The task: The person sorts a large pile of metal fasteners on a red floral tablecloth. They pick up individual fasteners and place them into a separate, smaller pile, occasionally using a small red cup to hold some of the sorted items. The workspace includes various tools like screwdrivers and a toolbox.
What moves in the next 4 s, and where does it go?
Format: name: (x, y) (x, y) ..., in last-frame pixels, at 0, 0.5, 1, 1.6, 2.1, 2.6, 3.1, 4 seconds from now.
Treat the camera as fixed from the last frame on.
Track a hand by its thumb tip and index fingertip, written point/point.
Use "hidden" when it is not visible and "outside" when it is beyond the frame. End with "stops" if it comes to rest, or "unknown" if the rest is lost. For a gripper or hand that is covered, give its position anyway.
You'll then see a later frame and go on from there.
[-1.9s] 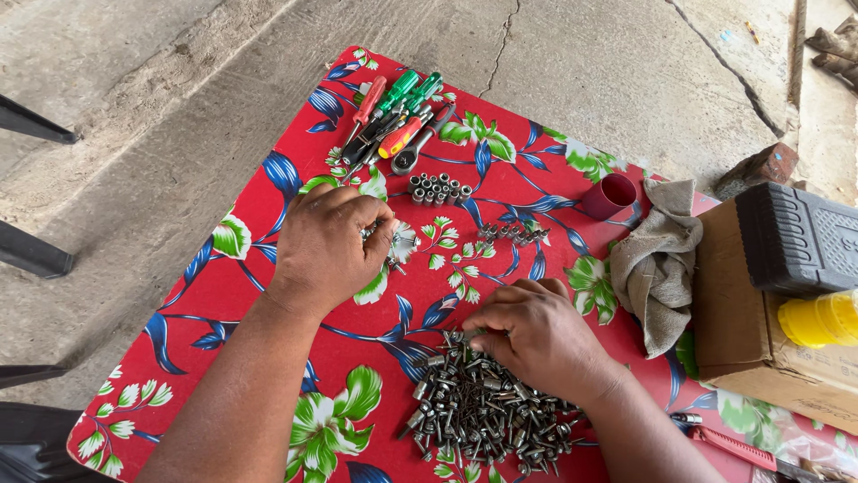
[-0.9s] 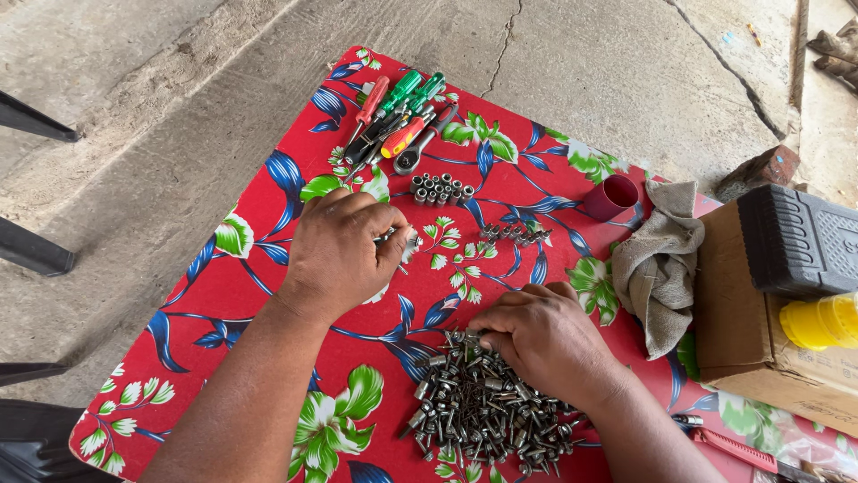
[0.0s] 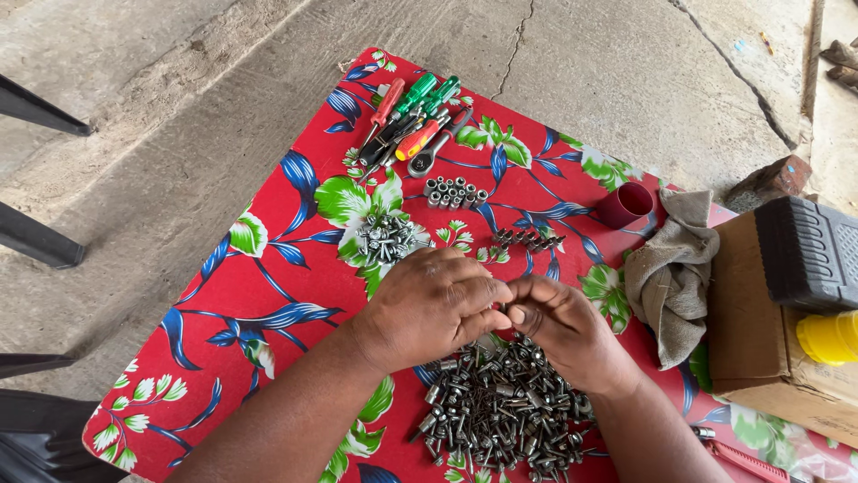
small silver screw: (503, 309) (497, 303) (375, 216) hidden hidden hidden hidden hidden
small silver screw: hidden hidden hidden hidden (538, 326) (520, 322) (535, 313) (375, 211)
left hand: (504, 324)/(500, 294) (494, 318)/(494, 291) (388, 223)/(375, 212) (393, 227)/(372, 223) (394, 219)/(377, 218) (399, 218)/(381, 218) (472, 296)/(465, 271) (384, 217)/(376, 205)
right hand: (511, 309)/(499, 307) (509, 301)/(508, 294) (510, 299)/(507, 286) (513, 310)/(510, 300) (512, 335)/(509, 319) (515, 334)/(506, 314) (511, 317)/(511, 309) (523, 294)/(522, 281)

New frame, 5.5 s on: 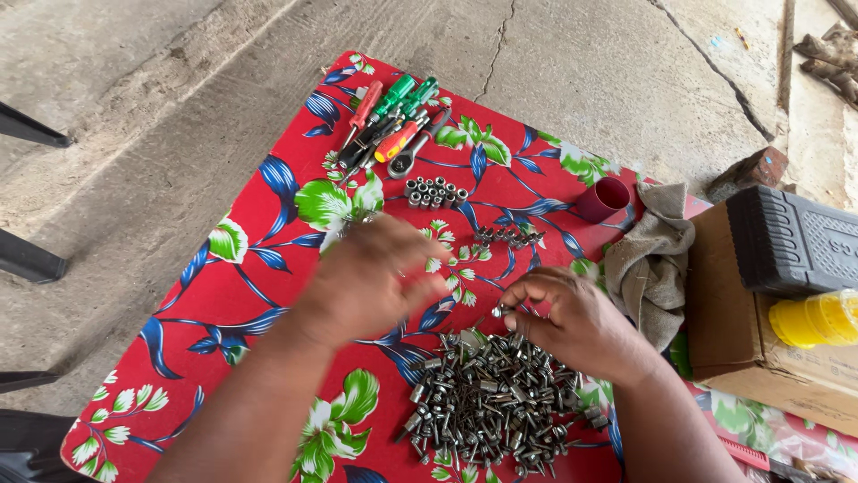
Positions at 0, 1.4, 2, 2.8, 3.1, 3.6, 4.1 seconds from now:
small silver screw: (501, 310) (347, 203) hidden hidden hidden hidden hidden
small silver screw: hidden hidden (530, 321) (489, 321) (472, 288) (370, 218) hidden
left hand: (445, 286)/(439, 257) (368, 207)/(359, 206) (373, 212)/(354, 211) (491, 342)/(490, 311) (466, 288)/(458, 274) (374, 223)/(365, 217) (380, 233)/(367, 221)
right hand: (509, 321)/(512, 306) (499, 312)/(488, 300) (494, 335)/(488, 327) (489, 326)/(498, 325) (494, 313)/(491, 310) (486, 314)/(488, 306) (461, 377)/(451, 363)

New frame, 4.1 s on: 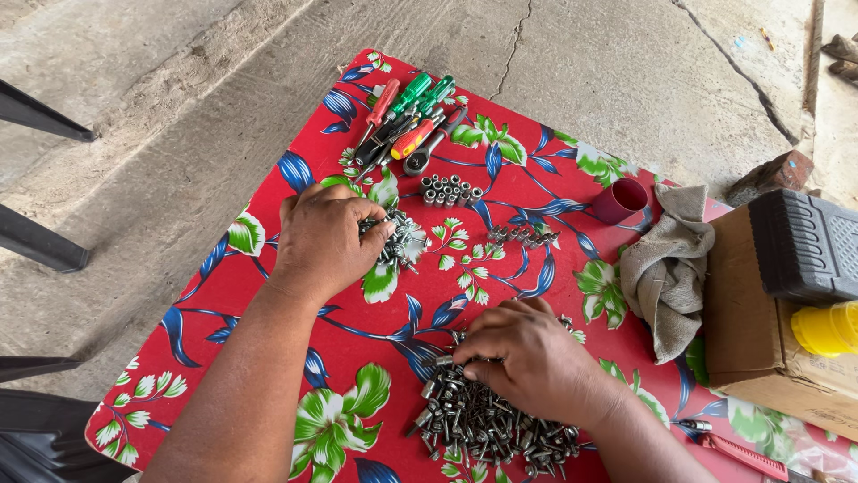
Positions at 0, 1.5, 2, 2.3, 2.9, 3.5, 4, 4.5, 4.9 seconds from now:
small silver screw: hidden (490, 345) (485, 309) (429, 243) hidden hidden hidden hidden hidden
small metal bit socket: hidden hidden hidden hidden hidden hidden (445, 351) (489, 302) (483, 295)
left hand: (391, 231)/(377, 219) (447, 270)/(437, 256) (494, 330)/(492, 290) (448, 252)/(445, 234) (385, 216)/(374, 218) (387, 212)/(378, 205) (405, 216)/(398, 205) (485, 313)/(481, 292) (476, 299)/(460, 284)
right hand: (469, 376)/(459, 362) (468, 352)/(466, 343) (497, 305)/(486, 303) (511, 296)/(509, 280) (502, 307)/(499, 288) (452, 368)/(438, 345) (453, 361)/(453, 347) (503, 301)/(508, 300) (491, 308)/(489, 289)

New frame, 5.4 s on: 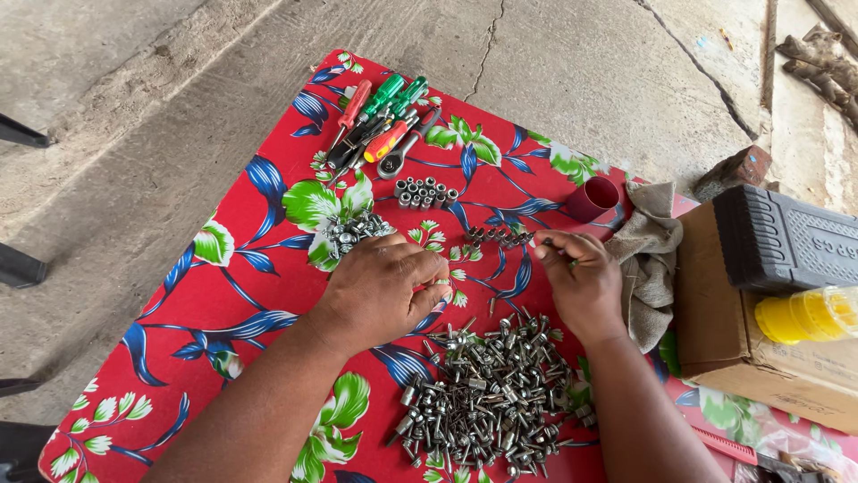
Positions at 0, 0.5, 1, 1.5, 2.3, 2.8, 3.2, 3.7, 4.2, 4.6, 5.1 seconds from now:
small silver screw: hidden hidden hidden hidden hidden (493, 305) (485, 311) (362, 223) hidden hidden hidden
small silver screw: hidden hidden hidden hidden hidden hidden hidden hidden (475, 312) (479, 316) (340, 225)
left hand: (447, 287)/(436, 280) (447, 287)/(436, 281) (447, 284)/(436, 278) (448, 290)/(436, 282) (448, 290)/(435, 281) (465, 317)/(457, 295) (473, 323)/(469, 309) (362, 226)/(352, 225) (417, 265)/(397, 244) (479, 331)/(481, 304) (338, 221)/(324, 217)
right hand: (541, 250)/(543, 237) (528, 255)/(544, 242) (531, 261)/(549, 254) (532, 268)/(548, 268) (521, 314)/(533, 305) (492, 312)/(496, 301) (488, 314)/(491, 309) (487, 303)/(492, 298) (480, 312)/(482, 295) (481, 320)/(483, 283) (483, 311)/(482, 281)

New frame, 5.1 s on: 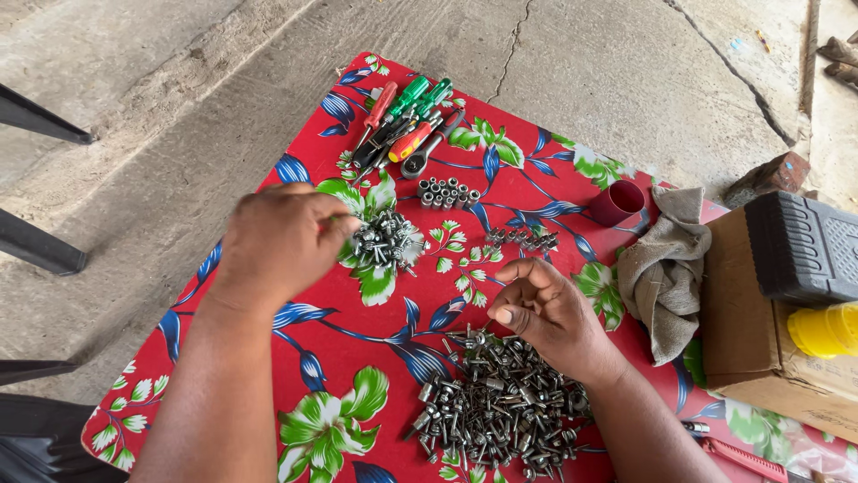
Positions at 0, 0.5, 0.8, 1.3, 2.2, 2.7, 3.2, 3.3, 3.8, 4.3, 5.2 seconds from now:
small silver screw: (361, 224) (359, 241) hidden hidden hidden hidden hidden hidden hidden hidden hidden
small metal bit socket: hidden hidden hidden (495, 379) (586, 232) (558, 244) stops
small silver screw: hidden hidden hidden hidden hidden hidden hidden hidden (450, 353) (391, 241) hidden
left hand: (359, 220)/(345, 216) (357, 242)/(337, 243) (356, 245)/(337, 241) (360, 226)/(339, 224) (398, 244)/(379, 241) (397, 245)/(378, 244) (406, 249)/(388, 244) (420, 266)/(401, 260) (443, 372)/(448, 352) (397, 259)/(389, 240) (463, 346)/(460, 308)
right hand: (499, 312)/(499, 282) (494, 313)/(496, 287) (485, 322)/(487, 299) (497, 400)/(495, 370) (581, 247)/(583, 231) (560, 249)/(564, 237) (556, 253)/(575, 237) (555, 253)/(575, 237) (578, 248)/(596, 239) (583, 246)/(598, 237) (576, 246)/(593, 238)

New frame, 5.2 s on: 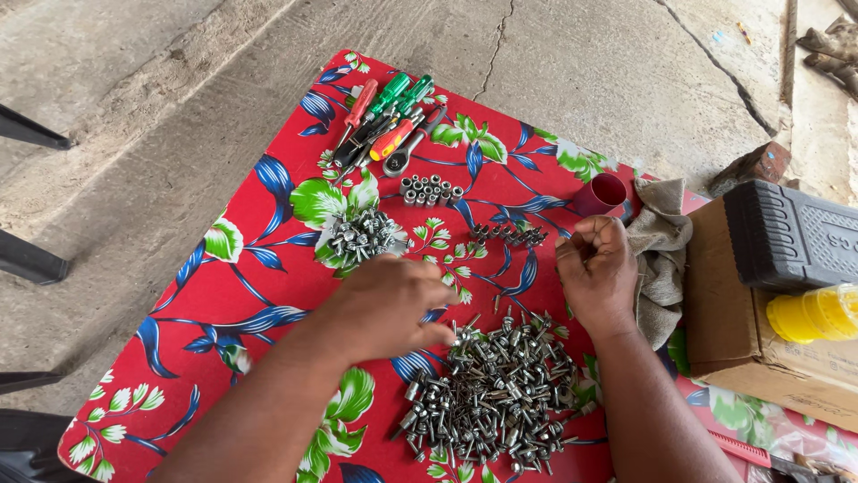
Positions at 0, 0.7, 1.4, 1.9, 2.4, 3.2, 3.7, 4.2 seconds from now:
small silver screw: hidden (453, 335) (439, 304) (359, 235) (366, 236) hidden hidden hidden
small dark metal fastener: hidden hidden hidden hidden hidden (428, 383) (432, 335) (475, 316)
left hand: (449, 343)/(446, 305) (455, 356)/(440, 316) (449, 305)/(435, 299) (362, 243)/(353, 230) (373, 245)/(358, 232) (412, 395)/(388, 366) (419, 342)/(421, 335) (470, 318)/(458, 303)
right hand: (561, 241)/(578, 232) (560, 243)/(576, 234) (558, 245)/(573, 235) (556, 245)/(571, 233) (554, 244)/(571, 233) (556, 246)/(571, 234) (509, 295)/(515, 286) (480, 320)/(481, 308)

